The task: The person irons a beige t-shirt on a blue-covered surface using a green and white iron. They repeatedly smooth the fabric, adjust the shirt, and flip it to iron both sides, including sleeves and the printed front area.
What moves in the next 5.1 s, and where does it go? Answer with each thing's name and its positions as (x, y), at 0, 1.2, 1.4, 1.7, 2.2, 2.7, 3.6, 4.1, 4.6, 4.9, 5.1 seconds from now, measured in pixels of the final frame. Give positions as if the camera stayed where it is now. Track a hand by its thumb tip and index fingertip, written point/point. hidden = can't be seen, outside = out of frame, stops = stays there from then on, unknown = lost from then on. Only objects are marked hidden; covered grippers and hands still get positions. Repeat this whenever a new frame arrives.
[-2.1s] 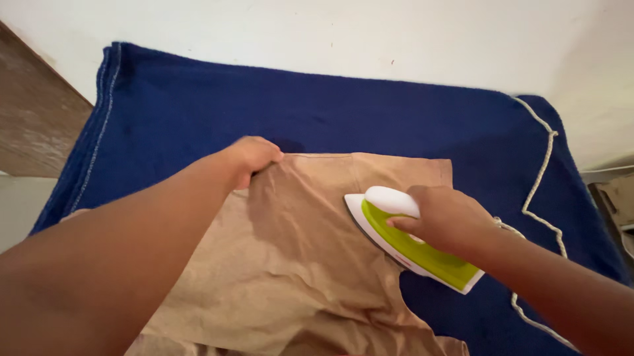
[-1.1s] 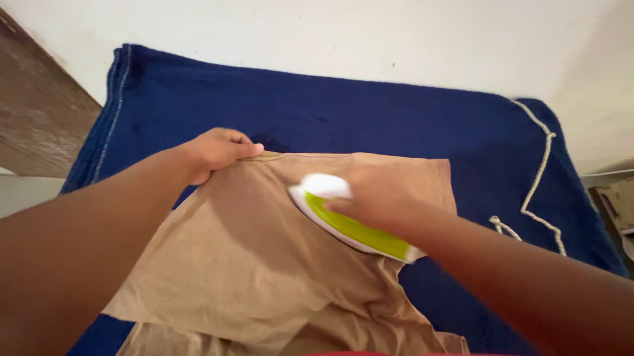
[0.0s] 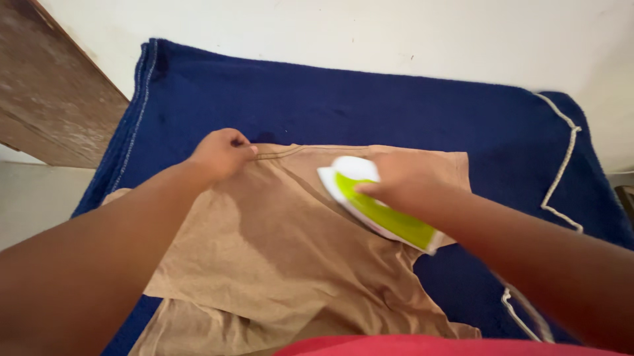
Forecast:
green and white iron: (378, 206) (452, 214) (440, 171) (450, 203) (423, 205) (458, 251) (478, 214) (465, 247) (416, 189) (449, 242) (454, 206)
left hand: (256, 151)/(249, 151) (394, 291)/(418, 282) (399, 295)/(414, 290) (393, 287)/(407, 287) (357, 243)/(350, 177) (359, 249)/(351, 175) (360, 242)/(355, 171) (339, 224)/(347, 174) (336, 227)/(342, 175) (338, 227)/(344, 174) (340, 224)/(343, 180)
right hand: (359, 191)/(367, 166) (436, 182)/(466, 177) (429, 138)/(451, 145) (436, 173)/(459, 174) (410, 176)/(428, 164) (445, 222)/(478, 215) (470, 180)/(496, 190) (453, 221)/(482, 216) (402, 163)/(423, 165) (436, 214)/(450, 200) (446, 177)/(465, 169)

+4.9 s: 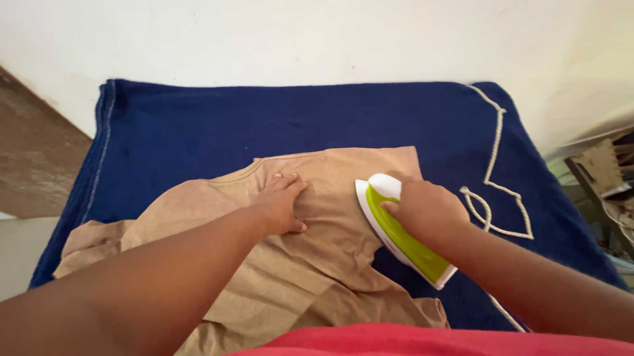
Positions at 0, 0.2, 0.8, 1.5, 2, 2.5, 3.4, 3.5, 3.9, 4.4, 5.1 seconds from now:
green and white iron: (404, 230) (406, 198) (492, 250) (561, 230) (552, 234) stops
beige t-shirt: (260, 257) (260, 257) (260, 257) (260, 257) (260, 257) (283, 274) (306, 280) (309, 279) (319, 270) (306, 266) (294, 234)
left hand: (304, 231)/(305, 183) (305, 229)/(304, 188) (294, 284)/(286, 231) (295, 285)/(285, 231) (247, 284)/(235, 256) (147, 273)/(144, 274) (169, 273)/(152, 278) (159, 253)/(158, 262) (171, 260)/(175, 281) (159, 253)/(148, 267) (166, 195)/(151, 188)
right hand: (382, 205)/(394, 191) (387, 171)/(405, 163) (472, 213)/(504, 217) (565, 250)/(600, 251) (565, 276)/(617, 298) (367, 244)/(379, 246) (360, 214)/(367, 198) (370, 203)/(372, 205) (402, 206)/(407, 191) (309, 188)/(316, 188) (299, 144)/(313, 124)

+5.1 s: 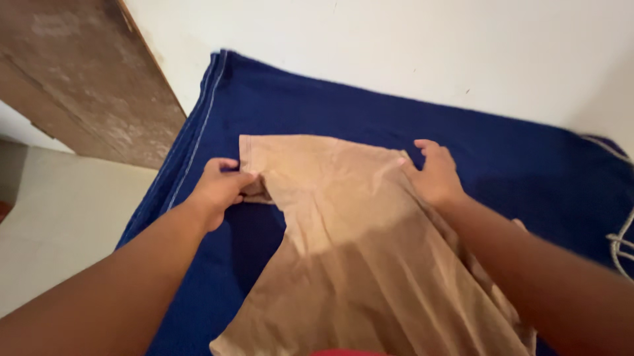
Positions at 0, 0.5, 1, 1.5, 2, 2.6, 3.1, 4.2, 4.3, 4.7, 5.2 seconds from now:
green and white iron: outside outside outside outside outside outside outside outside outside (627, 254) (427, 257)
beige t-shirt: (371, 247) (389, 262) (388, 276) (391, 278) (377, 251) (398, 262) (390, 268) (390, 281) (393, 280) (381, 276) (380, 278)
left hand: (252, 175)/(236, 163) (253, 169)/(239, 149) (242, 212)/(241, 194) (260, 170)/(246, 169) (263, 132)/(238, 115) (336, 260)/(327, 222) (290, 254)/(280, 261) (272, 274)/(246, 271) (271, 271)/(246, 270) (239, 220)/(235, 245) (254, 195)/(238, 198)
right hand: (400, 156)/(418, 138) (301, 286)/(281, 266) (283, 315)/(291, 312) (389, 164)/(403, 175) (404, 140)/(416, 144) (497, 200)/(516, 191) (509, 320)/(539, 345) (608, 344)/outside outside (632, 247)/outside (405, 234)/(438, 234)

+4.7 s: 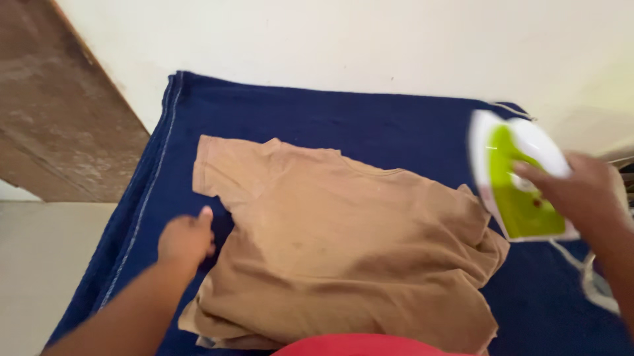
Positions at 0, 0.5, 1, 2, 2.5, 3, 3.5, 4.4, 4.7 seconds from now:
green and white iron: (520, 180) (380, 215) (273, 198) (250, 181) (353, 214) (258, 170) (377, 197) (281, 192) (275, 197)
left hand: (207, 212)/(208, 236) (220, 190)/(205, 195) (207, 185)/(203, 190) (210, 190)/(202, 186) (205, 141)/(199, 147) (204, 145)/(198, 158) (205, 170)/(203, 174) (197, 198)/(189, 191) (195, 199)/(188, 194)
right hand: (516, 171)/(535, 178) (346, 194)/(376, 192) (235, 184)/(264, 176) (211, 163)/(238, 156) (318, 188)/(350, 187) (220, 150)/(247, 147) (339, 169)/(371, 170) (244, 170)/(264, 161) (234, 177)/(264, 172)

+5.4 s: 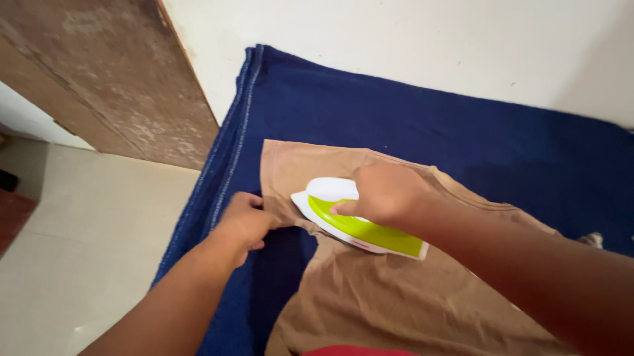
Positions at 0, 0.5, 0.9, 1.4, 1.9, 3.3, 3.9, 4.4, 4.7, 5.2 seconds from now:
green and white iron: (357, 220) (334, 203) (339, 159) (418, 200) (497, 243) (395, 278) (457, 301) (405, 288) (499, 321) (423, 291)
beige t-shirt: (416, 267) (422, 268) (412, 263) (423, 277) (439, 292) (449, 309) (447, 295) (457, 298) (462, 305) (460, 304)
left hand: (277, 222)/(261, 205) (275, 223)/(250, 205) (274, 225)/(254, 207) (273, 228)/(255, 208) (272, 222)/(258, 206) (308, 274)/(310, 280) (317, 220)/(304, 232) (311, 265)/(295, 252) (325, 291)/(316, 276) (316, 287)/(312, 277)
right hand: (336, 214)/(363, 194) (312, 199)/(340, 185) (317, 144)/(344, 138) (399, 178)/(431, 176) (470, 212)/(506, 215) (370, 270)/(396, 243) (437, 298)/(461, 269) (383, 287)/(409, 262) (476, 313)/(502, 292) (403, 287)/(427, 260)

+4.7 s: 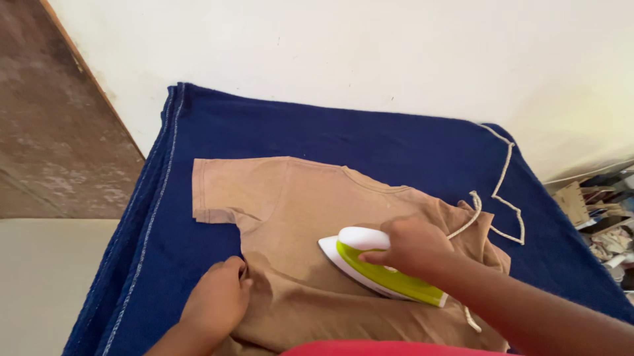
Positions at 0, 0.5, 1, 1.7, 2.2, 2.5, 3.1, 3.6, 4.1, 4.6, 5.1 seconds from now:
green and white iron: (381, 265) (323, 254) (415, 233) (412, 240) (387, 265) (334, 271) (386, 264) (288, 265) (323, 286) (276, 275) (409, 234)
beige t-shirt: (352, 257) (350, 257) (360, 264) (359, 263) (352, 260) (352, 259) (335, 250) (347, 245) (333, 244) (350, 251) (353, 265)
left hand: (249, 280)/(240, 270) (241, 279)/(237, 272) (242, 273)/(242, 262) (235, 273)/(235, 264) (232, 270)/(227, 273) (225, 272)/(220, 272) (219, 272)/(215, 269) (241, 277)/(240, 289) (222, 309)/(221, 318) (235, 308)/(230, 312) (309, 267)/(278, 227)
right hand: (363, 262)/(383, 244) (303, 252)/(325, 231) (396, 209)/(423, 211) (391, 220)/(414, 210) (367, 269)/(379, 239) (313, 271)/(335, 245) (370, 265)/(386, 241) (257, 253)/(283, 237) (300, 285)/(311, 254) (256, 276)/(281, 252) (392, 211)/(421, 206)

